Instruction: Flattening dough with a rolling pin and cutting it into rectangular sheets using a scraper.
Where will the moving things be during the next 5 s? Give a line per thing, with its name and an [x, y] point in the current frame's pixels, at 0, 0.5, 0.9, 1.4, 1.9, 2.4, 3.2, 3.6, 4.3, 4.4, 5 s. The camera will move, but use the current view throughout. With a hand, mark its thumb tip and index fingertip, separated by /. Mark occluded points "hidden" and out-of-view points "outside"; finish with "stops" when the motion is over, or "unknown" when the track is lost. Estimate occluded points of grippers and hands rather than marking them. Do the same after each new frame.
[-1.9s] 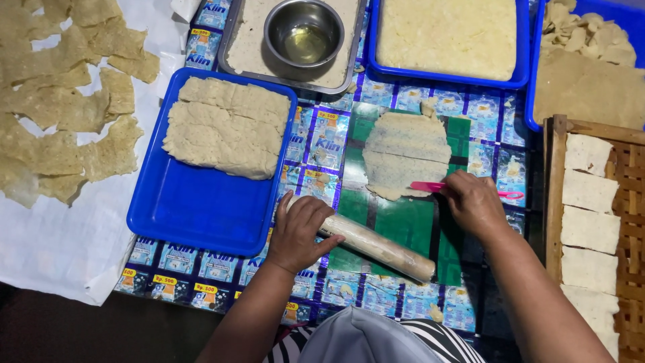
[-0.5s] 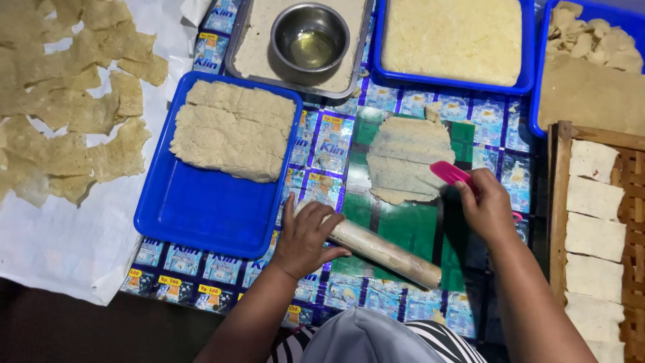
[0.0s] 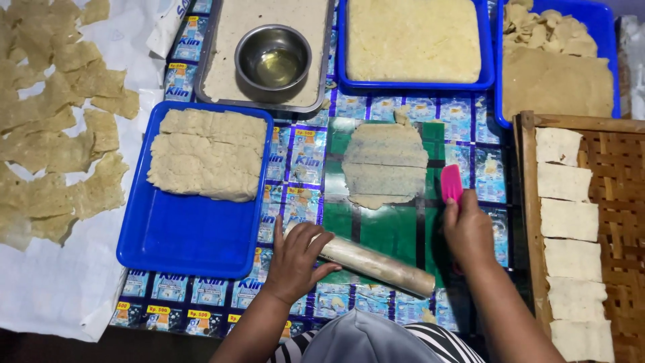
wooden rolling pin: [360, 259] [358, 260] [357, 261] [354, 262] [340, 287] [325, 300] [322, 295] [322, 295] [334, 300] stops
pink plastic scraper: [455, 207] [427, 208] [424, 202] [422, 196] [396, 208] [375, 211] [370, 202] [370, 206] [434, 221] [445, 221] [437, 212]
left hand: [342, 266]/[332, 237] [341, 267]/[330, 239] [342, 267]/[329, 239] [339, 269]/[327, 239] [329, 295]/[319, 263] [318, 309]/[308, 278] stops
right hand: [452, 204]/[460, 204] [425, 200]/[433, 201] [421, 193]/[432, 193] [419, 187]/[428, 186] [396, 198]/[406, 199] [373, 202]/[382, 203] [368, 191]/[378, 194] [369, 199]/[378, 198] [432, 219]/[435, 226] [444, 218]/[448, 226] [433, 208]/[437, 212]

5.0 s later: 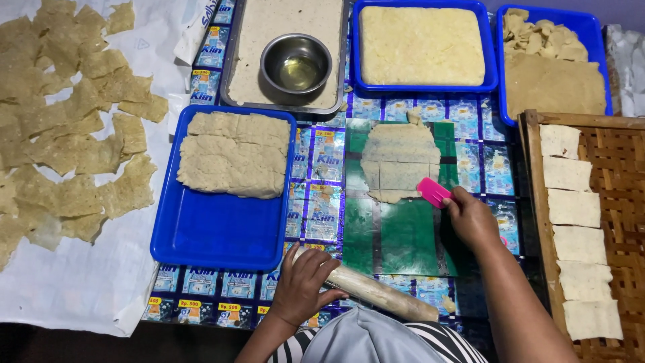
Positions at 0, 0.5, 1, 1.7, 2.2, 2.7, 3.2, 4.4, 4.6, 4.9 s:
pink plastic scraper: [450, 205] [430, 207] [387, 232] [463, 216] [465, 180] [413, 214] [398, 220] [436, 160] [457, 165] [443, 205]
flattened dough piece: [401, 157] [401, 157] [401, 157] [401, 157] [401, 157] [401, 157] [401, 157] [395, 145] [404, 146] [404, 146]
small lump of dough trimmings: [394, 196] [387, 198] [358, 203] [449, 188] [450, 195] stops
right hand: [447, 201]/[450, 205] [422, 202]/[427, 206] [379, 239]/[374, 212] [444, 211]/[445, 207] [468, 166]/[465, 172] [407, 220]/[407, 200] [393, 228]/[388, 220] [436, 150]/[434, 168] [457, 163]/[462, 170] [444, 201]/[449, 208]

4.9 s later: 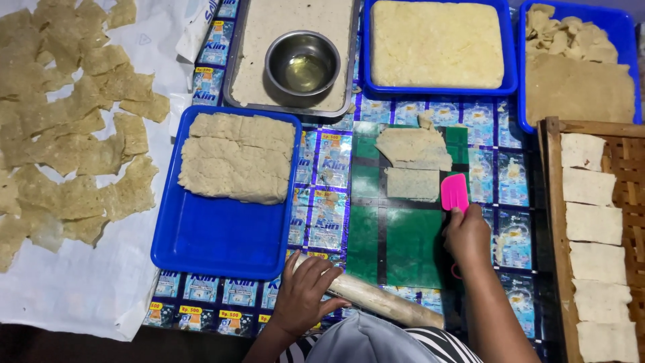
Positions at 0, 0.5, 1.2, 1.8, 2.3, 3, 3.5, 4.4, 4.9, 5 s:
wooden rolling pin: [366, 296] [380, 288] stops
pink plastic scraper: [457, 214] [447, 207] [431, 200] [424, 206] [420, 208] [396, 207] [424, 214] [423, 199] stops
rectangular dough sheet: [413, 184] [413, 184] [420, 188] [414, 187] [404, 184] [375, 183] [420, 199] [614, 302] outside outside
left hand: [352, 303]/[340, 271] [367, 252]/[361, 236] [421, 178]/[423, 186] [413, 186]/[414, 182] [393, 183]/[392, 178] [357, 176]/[354, 172] [409, 202]/[414, 194] [586, 295]/[588, 286] [632, 167]/[624, 167] [629, 154]/[626, 155]
right hand: [458, 210]/[463, 217] [451, 200]/[453, 210] [433, 204]/[440, 209] [428, 201]/[432, 210] [423, 201]/[428, 211] [399, 199]/[405, 208] [438, 207]/[425, 201] outside outside outside

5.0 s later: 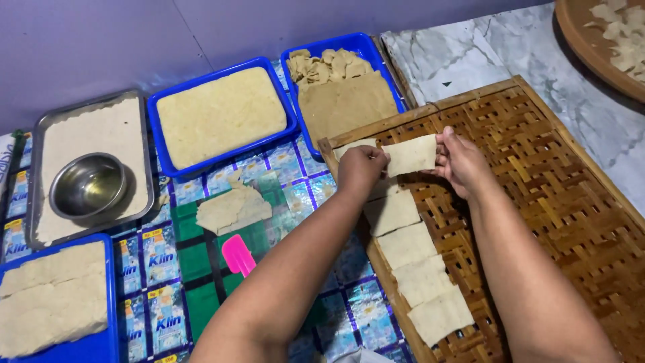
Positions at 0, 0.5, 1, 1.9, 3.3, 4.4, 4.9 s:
pink plastic scraper: [243, 264] [243, 264] [243, 264] [243, 264] [269, 250] [252, 225] [215, 239]
rectangular dough sheet: [410, 155] [401, 139] [401, 141] [389, 146] stops
small lump of dough trimmings: [284, 249] [284, 249] [284, 249] [284, 249] [262, 225] hidden hidden
left hand: [385, 158]/[386, 158] [377, 140]/[376, 144] [379, 144]/[367, 142] [340, 254]/[336, 244] outside outside outside
right hand: [450, 129]/[434, 138] [434, 114]/[423, 126] [431, 114]/[419, 129] [376, 172]/[372, 168] [256, 267]/[246, 275] [254, 249]/[247, 215] [215, 264]/[210, 233]

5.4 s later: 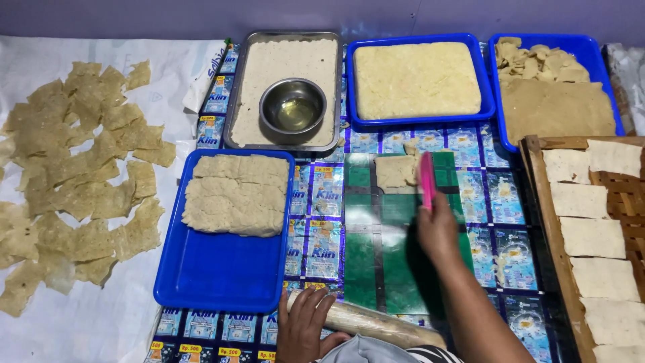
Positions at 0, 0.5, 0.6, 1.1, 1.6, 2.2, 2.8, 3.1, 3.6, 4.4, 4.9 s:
wooden rolling pin: [366, 323] [378, 314] [378, 315] [380, 318] [379, 300] [400, 178] [396, 191] [396, 185] [397, 192] [397, 205] [398, 214]
pink plastic scraper: [427, 195] [464, 176] [456, 165] [424, 162] [484, 209] [480, 168] stops
left hand: [353, 336]/[335, 296] [345, 323]/[346, 288] [343, 324]/[346, 290] [351, 325]/[344, 299] [346, 314]/[342, 283] [378, 176]/[362, 168] [358, 179]/[354, 178] [356, 176]/[353, 172] [359, 184]/[355, 181] [369, 195]/[365, 175] [374, 211]/[367, 193]
right hand: [426, 208]/[427, 193] [461, 182]/[459, 183] [451, 172]/[452, 180] [427, 178]/[422, 178] [487, 225]/[487, 195] [428, 161]/[435, 171] [427, 180]/[430, 186] [430, 173]/[430, 162] [434, 183]/[427, 160] [424, 198]/[420, 174] [423, 212]/[434, 198]

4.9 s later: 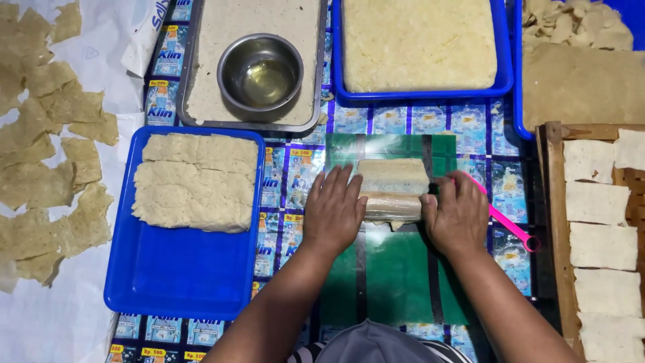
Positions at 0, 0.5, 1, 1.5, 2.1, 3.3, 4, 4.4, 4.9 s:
wooden rolling pin: [393, 207] [394, 146] [394, 174] [400, 179] [399, 193] [393, 212] [397, 210] [389, 178] [389, 201]
left hand: [366, 199]/[360, 176] [365, 124]/[352, 134] [362, 154]/[352, 161] [366, 154]/[358, 156] [359, 173]/[351, 163] [356, 191]/[349, 161] [365, 216]/[356, 185] [353, 144]/[351, 111] [358, 196]/[357, 165]
right hand: [424, 198]/[438, 182] [424, 120]/[436, 135] [427, 152]/[438, 164] [441, 162]/[447, 167] [431, 170]/[444, 165] [428, 188]/[430, 157] [412, 210]/[438, 175] [410, 143]/[421, 109] [409, 203]/[426, 165]

